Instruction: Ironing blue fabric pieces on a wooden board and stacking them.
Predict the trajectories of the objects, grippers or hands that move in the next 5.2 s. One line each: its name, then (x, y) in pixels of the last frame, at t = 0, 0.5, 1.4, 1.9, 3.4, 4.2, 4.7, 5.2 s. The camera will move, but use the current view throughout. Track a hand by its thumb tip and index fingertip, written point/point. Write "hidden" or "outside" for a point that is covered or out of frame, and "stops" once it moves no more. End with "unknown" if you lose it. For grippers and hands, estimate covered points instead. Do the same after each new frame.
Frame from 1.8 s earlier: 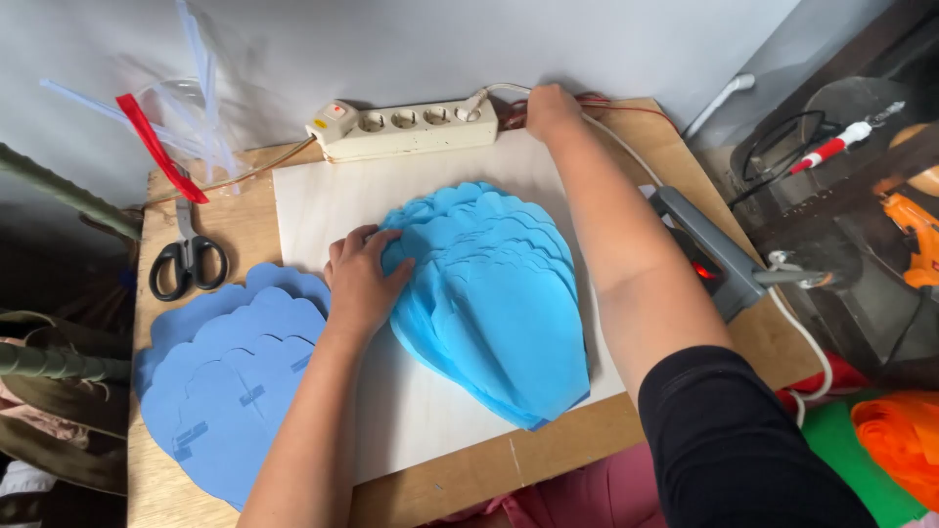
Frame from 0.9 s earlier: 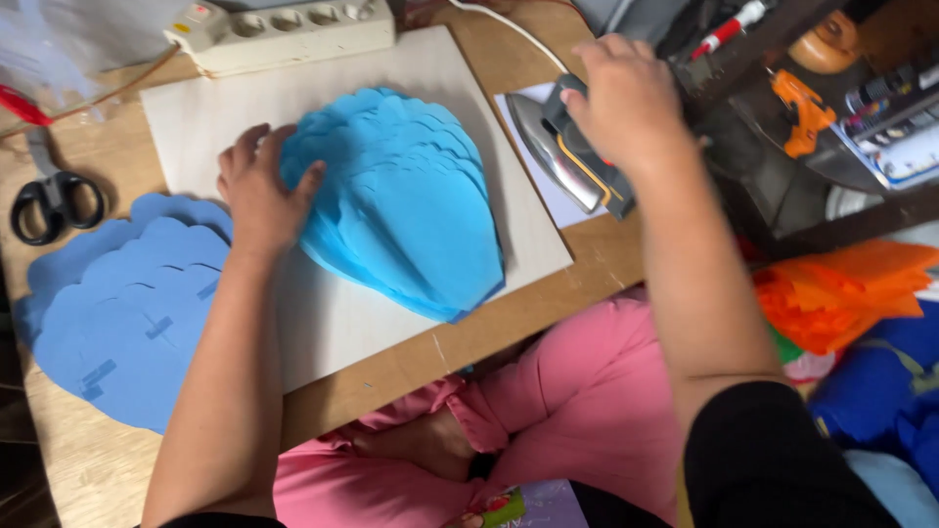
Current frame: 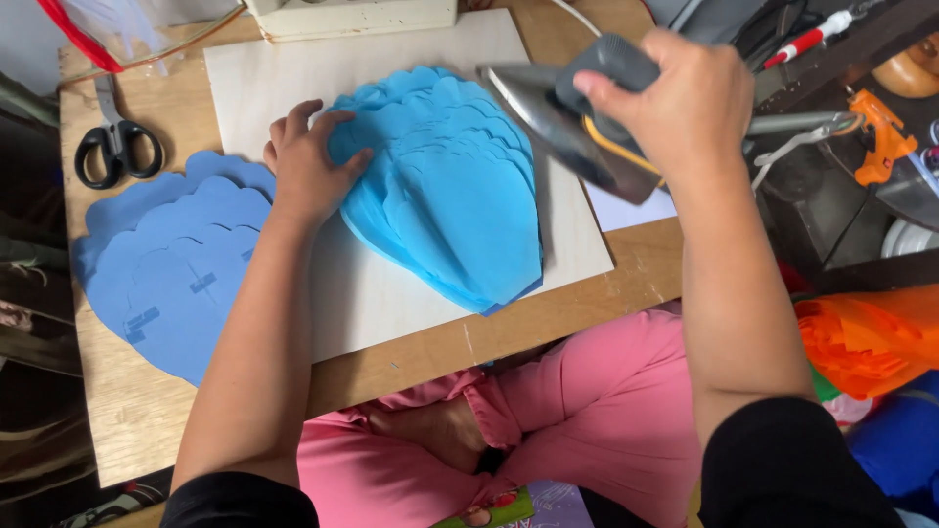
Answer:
grey clothes iron: (587, 125) (504, 214) (483, 225) (477, 235) (626, 157) (630, 158) (488, 185) (454, 191)
stack of light blue fabric petals: (440, 188) (440, 188) (440, 188) (440, 188) (456, 200) (466, 190) (393, 163) (384, 167)
left hand: (365, 158)/(350, 116) (399, 195)/(352, 119) (370, 180)/(349, 126) (365, 174)/(344, 123) (428, 159)/(365, 111) (389, 166)/(364, 151) (327, 159)/(300, 140) (321, 157)/(303, 136)
right hand: (584, 74)/(636, 72) (475, 191)/(540, 174) (458, 206)/(521, 185) (453, 226)/(517, 199) (631, 164)/(650, 124) (638, 163)/(652, 126) (467, 158)/(514, 150) (429, 174)/(487, 156)

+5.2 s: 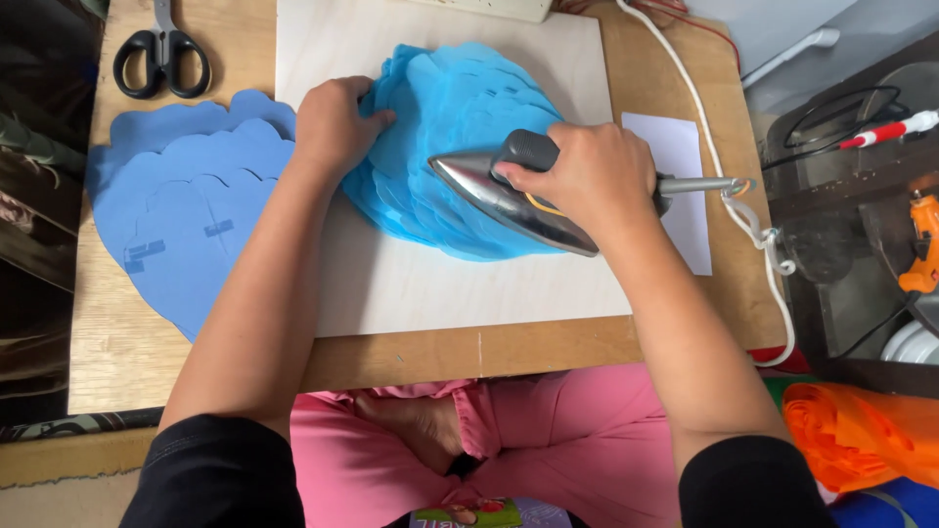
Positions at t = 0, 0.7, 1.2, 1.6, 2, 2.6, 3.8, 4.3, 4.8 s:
grey clothes iron: (521, 191) (514, 220) (504, 232) (506, 211) (521, 172) (559, 127) (723, 175) (732, 177) (704, 198)
stack of light blue fabric petals: (448, 147) (456, 150) (454, 152) (449, 148) (446, 155) (460, 154) (492, 195) stops
left hand: (384, 121)/(371, 95) (371, 115)/(369, 96) (369, 118)/(370, 100) (368, 117)/(368, 100) (368, 116)/(366, 99) (365, 117)/(362, 94) (514, 50)/(524, 29) (464, 89)/(488, 75) (457, 118)/(480, 107)
right hand: (502, 168)/(566, 163) (502, 204)/(568, 201) (493, 213)/(559, 204) (486, 180)/(551, 181) (496, 138)/(556, 138) (536, 79)/(593, 82) (715, 122)/(758, 155) (725, 123)/(760, 158) (697, 149)/(734, 170)

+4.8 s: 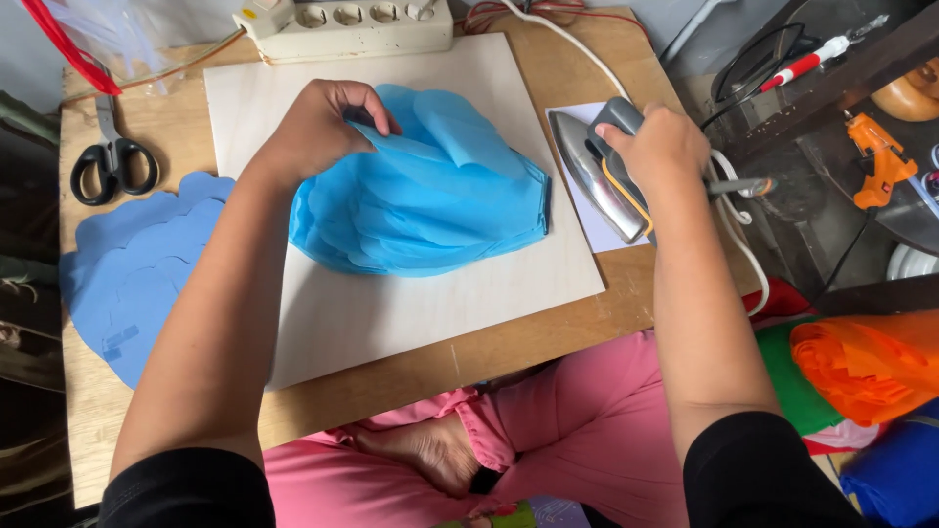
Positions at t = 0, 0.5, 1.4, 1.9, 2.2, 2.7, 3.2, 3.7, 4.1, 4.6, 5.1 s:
grey clothes iron: (609, 169) (605, 162) (605, 162) (605, 162) (605, 162) (605, 162) (605, 162) (605, 162) (605, 162) (603, 169) (428, 171)
single light blue fabric petal: hidden hidden (410, 106) (356, 287) (477, 323) (479, 320) (388, 249) (443, 145) (433, 186) (433, 186) hidden
small bunch of light blue fabric petals: (433, 139) (429, 138) (428, 141) (428, 90) (359, 84) (430, 145) hidden hidden hidden hidden hidden
left hand: (370, 151)/(384, 137) (377, 153)/(386, 137) (335, 99)/(340, 86) (220, 212)/(289, 203) (439, 275)/(452, 274) (424, 288)/(440, 281) (319, 179)/(318, 163) (399, 127)/(385, 82) (368, 199)/(386, 199) (337, 154)/(341, 141) (376, 212)/(316, 123)
right hand: (604, 126)/(645, 138) (493, 154)/(476, 126) (467, 66)/(447, 60) (465, 46)/(477, 54) (419, 35)/(426, 38) (466, 133)/(456, 128) (466, 146)/(475, 103) (493, 123)/(485, 95) (507, 207)/(484, 206) (603, 132)/(632, 138) (430, 142)/(482, 139)

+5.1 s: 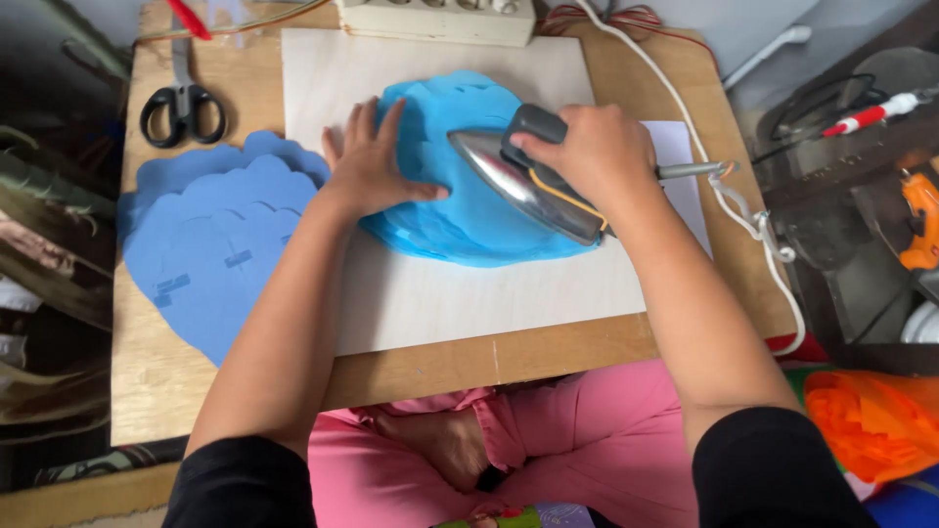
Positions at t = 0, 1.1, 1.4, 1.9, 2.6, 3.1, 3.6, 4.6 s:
grey clothes iron: (536, 176) (532, 166) (555, 193) (550, 185) (549, 178) (540, 148) (530, 215) (487, 177)
left hand: (440, 203)/(395, 104) (437, 211)/(401, 116) (435, 213)/(398, 118) (435, 214)/(399, 117) (463, 214)/(478, 185) (455, 213)/(468, 207) (364, 128)/(365, 87) (366, 132)/(360, 92)
right hand: (516, 143)/(566, 148) (497, 134)/(553, 111) (531, 169)/(581, 159) (522, 164)/(562, 154) (517, 154)/(565, 151) (510, 107)/(560, 107) (505, 205)/(550, 190) (464, 143)/(518, 135)

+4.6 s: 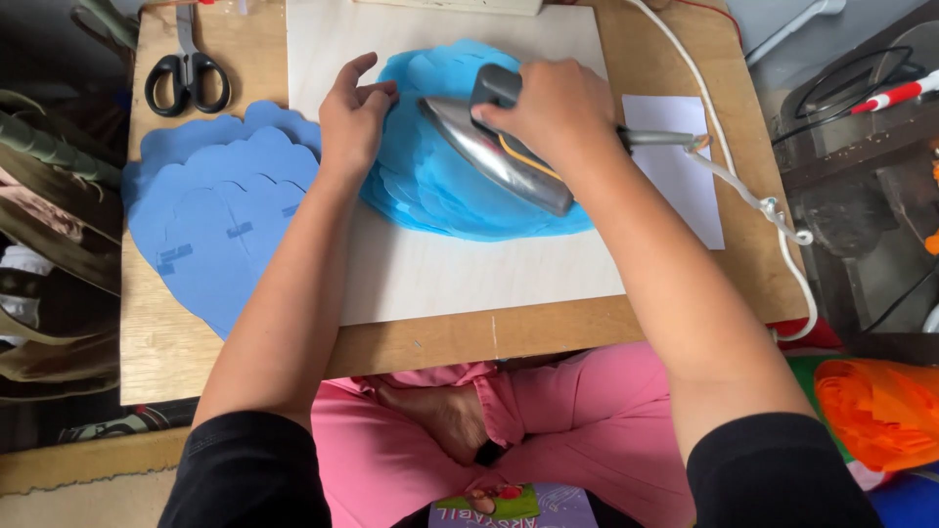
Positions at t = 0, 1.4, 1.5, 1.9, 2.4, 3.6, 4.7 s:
grey clothes iron: (502, 144) (512, 116) (518, 123) (607, 176) (564, 125) (517, 199) (554, 135)
left hand: (377, 101)/(372, 58) (438, 173)/(395, 53) (440, 174)/(396, 56) (463, 177)/(511, 120) (399, 93)/(407, 55) (376, 85)/(384, 61) (451, 174)/(398, 53)
right hand: (477, 113)/(533, 106) (492, 74)/(543, 75) (498, 88)/(548, 85) (591, 144)/(633, 152) (551, 98)/(583, 79) (498, 196)/(555, 176) (530, 124)/(570, 106)

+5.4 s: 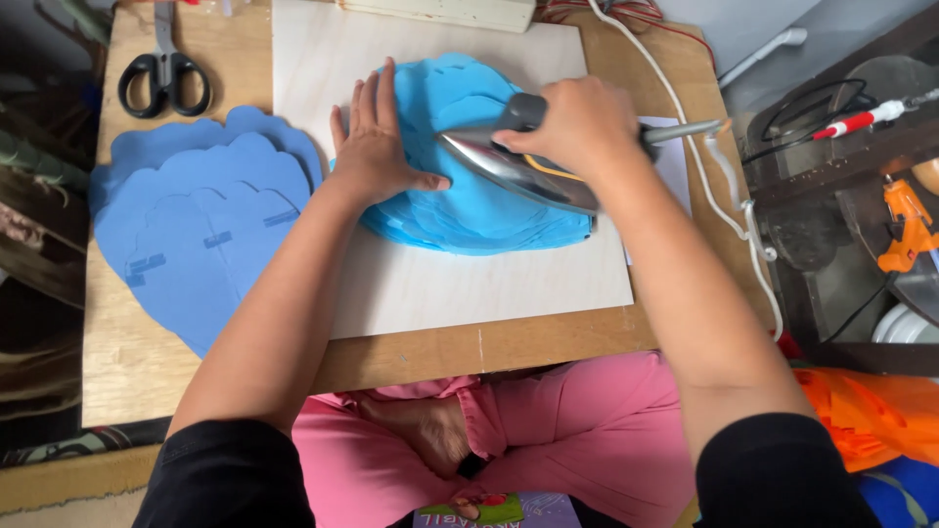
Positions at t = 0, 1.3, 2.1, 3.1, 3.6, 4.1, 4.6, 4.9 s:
grey clothes iron: (528, 158) (494, 202) (556, 155) (585, 125) (666, 175) (665, 177) (775, 141) (812, 133)
left hand: (440, 190)/(385, 65) (383, 123)/(365, 70) (483, 228)/(465, 221) (469, 223)/(455, 229) (507, 206)/(496, 196) (539, 189)/(533, 183) (647, 248)/(647, 217) (702, 273)/(690, 233)
right hand: (500, 141)/(552, 124) (470, 187)/(532, 169) (528, 129)/(587, 120) (565, 82)/(616, 94) (663, 134)/(705, 151) (668, 175)/(703, 161) (808, 85)/(850, 87) (853, 71)/(895, 83)

